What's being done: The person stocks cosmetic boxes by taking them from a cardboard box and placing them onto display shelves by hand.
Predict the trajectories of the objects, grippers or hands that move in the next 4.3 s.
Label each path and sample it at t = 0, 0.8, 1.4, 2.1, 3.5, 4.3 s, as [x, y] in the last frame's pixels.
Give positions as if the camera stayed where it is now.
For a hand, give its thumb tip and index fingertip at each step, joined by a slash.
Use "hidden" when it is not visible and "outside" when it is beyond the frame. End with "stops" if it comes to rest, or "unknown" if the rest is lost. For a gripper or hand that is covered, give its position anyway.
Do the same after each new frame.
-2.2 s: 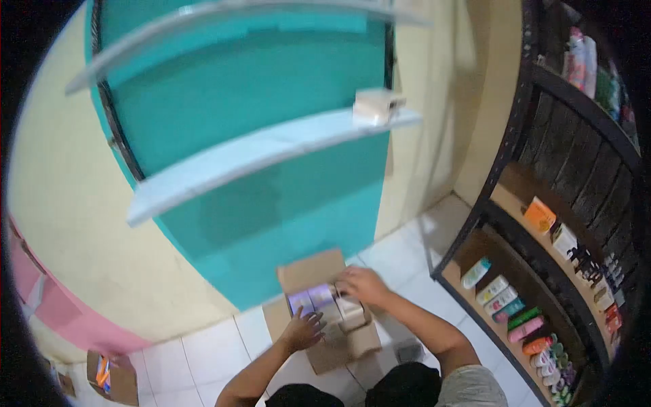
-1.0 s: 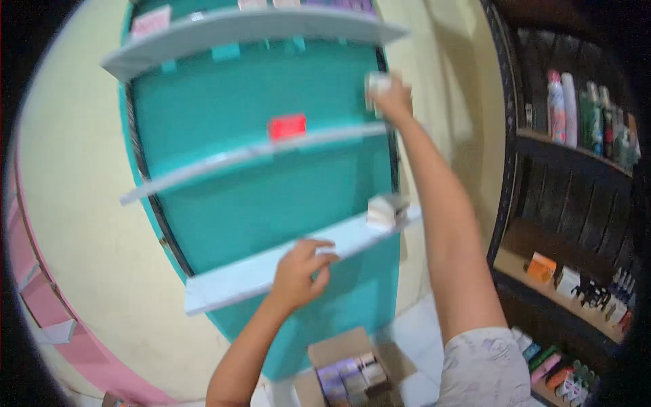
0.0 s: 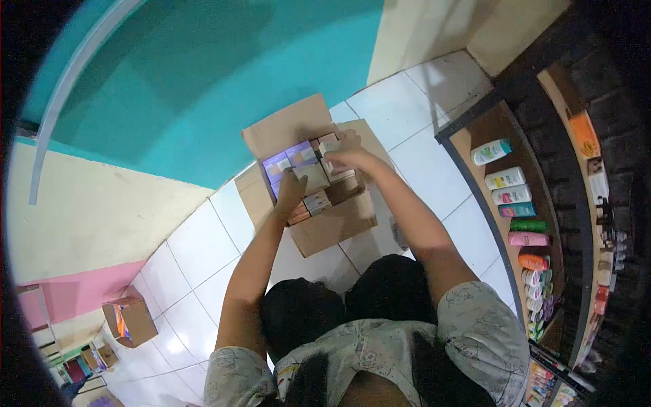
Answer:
flat white cosmetic box: [311, 179] [292, 200] [296, 204] [295, 210] [308, 178] [312, 178]
left hand: [305, 176]/[292, 167] [280, 192]/[285, 181] [285, 195]/[292, 184] [284, 203]/[290, 192] [306, 211]/[308, 191] [309, 204]/[313, 187]
right hand: [323, 158]/[340, 131] [322, 150]/[323, 134] [332, 156]/[321, 145] [340, 169]/[324, 135] [316, 181]/[327, 174] unknown

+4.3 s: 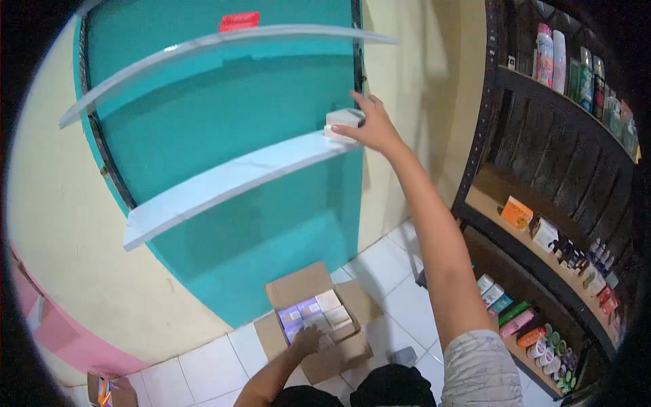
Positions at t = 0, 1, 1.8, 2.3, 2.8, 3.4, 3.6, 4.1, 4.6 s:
flat white cosmetic box: [317, 325] [292, 354] [316, 328] [321, 300] [327, 295] stops
cream cosmetic box: [343, 125] [339, 318] stops
left hand: [315, 345]/[319, 333] [279, 346]/[291, 345] [301, 345]/[295, 336] [325, 348]/[315, 333] [326, 347]/[316, 332] [326, 343]/[317, 312] [217, 129]/[233, 108] unknown
right hand: [343, 126]/[356, 98] [345, 327]/[332, 314] [320, 323]/[324, 316] [323, 303]/[323, 296] [331, 310]/[332, 302] [412, 260]/[409, 250] [381, 60]/[373, 54] unknown

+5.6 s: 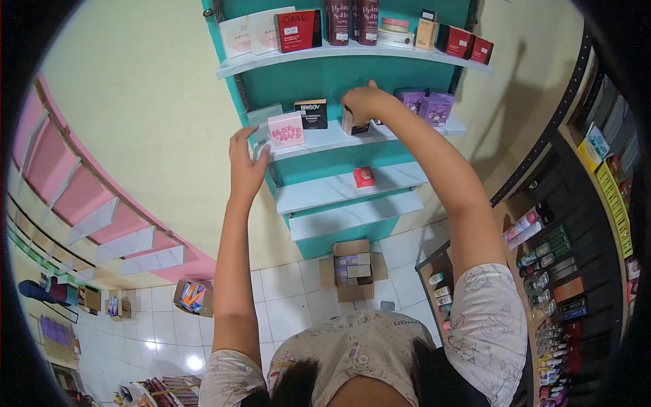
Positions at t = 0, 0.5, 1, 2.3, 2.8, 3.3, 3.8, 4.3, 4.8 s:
black Brasov box: [311, 114] [311, 114] [311, 114] [356, 264] [352, 258] stops
pink lettered box: [286, 130] [286, 129] [284, 127] [326, 274] [326, 274] [327, 274] [332, 276] [326, 277] [334, 276]
sage green box: [263, 119] [263, 117] [266, 117] [332, 274] [332, 274] [332, 274] [341, 267] [340, 262] [340, 261]
left hand: [268, 148]/[255, 128] [287, 140]/[265, 114] [282, 137]/[264, 119] [322, 273]/[327, 271] [323, 273]/[328, 271] [324, 273]/[329, 271] [328, 275]/[333, 271] [323, 276]/[327, 273] [330, 274]/[334, 274]
right hand: [366, 125]/[350, 111] [361, 126]/[343, 107] [350, 121]/[339, 109] [357, 261]/[361, 259] [348, 265]/[350, 258] [361, 259]/[363, 255] [344, 265]/[349, 260] [346, 261]/[350, 256] [346, 267]/[348, 259]

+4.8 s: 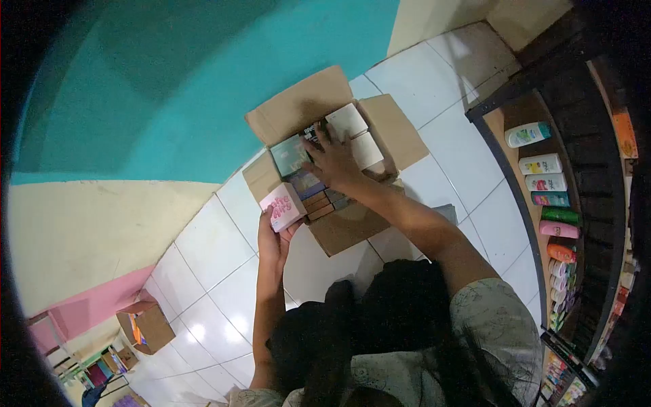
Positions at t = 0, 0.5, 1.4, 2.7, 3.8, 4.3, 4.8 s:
pink lettered box: [282, 207] [282, 206] [304, 183] [297, 182] stops
left hand: [269, 207]/[284, 198] [271, 207]/[281, 198] [304, 200]/[288, 172] [301, 210]/[284, 174] unknown
right hand: [309, 162]/[305, 139] [304, 170]/[304, 151] [321, 192]/[310, 167] [461, 42]/[464, 36] unknown

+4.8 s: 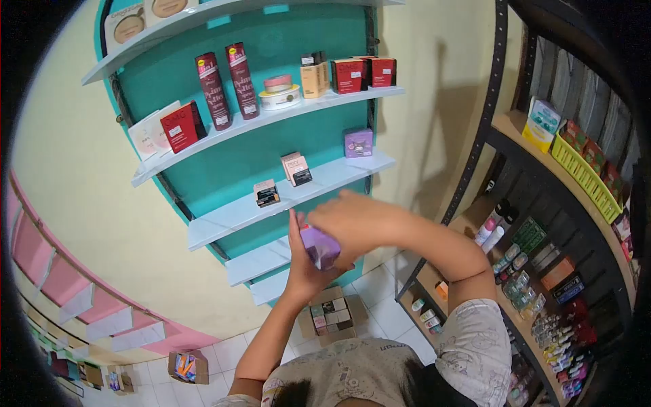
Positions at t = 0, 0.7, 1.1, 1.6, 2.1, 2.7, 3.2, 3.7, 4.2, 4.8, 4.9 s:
purple cartoon box: [323, 244] [274, 316] [293, 340] [311, 331] [319, 328] [341, 313] stops
purple cartoon box: [317, 248] [262, 322] [287, 341] [306, 331] [315, 330] [320, 330] [329, 318] [338, 302] stops
purple cartoon box: [358, 143] [357, 148] [372, 273] [330, 316] stops
left hand: [347, 266]/[296, 215] [271, 323]/[251, 305] [293, 339]/[283, 333] [310, 332]/[306, 327] [318, 330]/[317, 326] [320, 330]/[320, 327] [326, 321]/[325, 316] [337, 324]/[342, 315] [331, 322]/[333, 316] [321, 315]/[324, 309] [324, 310]/[327, 303]
right hand: [339, 257]/[327, 223] [361, 155]/[367, 137] [374, 276]/[383, 271] [331, 315]/[337, 311] [326, 322]/[328, 318] [345, 311]/[349, 309] [332, 316]/[335, 310] [339, 299]/[343, 294] [335, 312]/[336, 303] [362, 273]/[369, 266] [371, 250]/[379, 243]

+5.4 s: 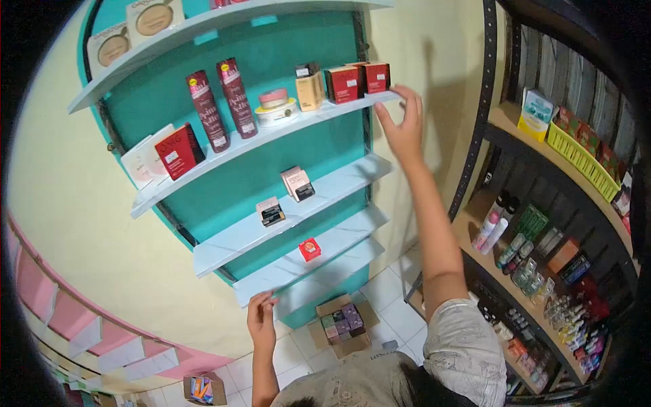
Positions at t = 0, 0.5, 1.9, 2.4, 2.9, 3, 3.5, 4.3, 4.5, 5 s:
bunch of red and black boxes: [344, 83] [343, 84] [243, 311] [278, 337] [315, 331] [314, 334] [312, 345] [316, 343] [322, 333] [326, 332]
bunch of red and black boxes: [375, 78] hidden [357, 77] [403, 259] [335, 313] [334, 312] [335, 313] [326, 320] stops
left hand: [270, 303]/[271, 297] [252, 329]/[253, 323] [252, 319]/[230, 298] [280, 338]/[274, 331] [314, 331]/[317, 329] [313, 335]/[316, 333] [310, 346]/[312, 343] [315, 343]/[315, 339] [323, 335]/[320, 331] [325, 333]/[323, 328]
right hand: [375, 107]/[391, 90] [343, 97]/[340, 65] [365, 84]/[347, 60] [407, 267]/[406, 248] [336, 314]/[333, 306] [336, 314]/[333, 308] [337, 314]/[334, 309] [328, 322]/[324, 318] [330, 320]/[328, 316] [344, 321]/[344, 317]

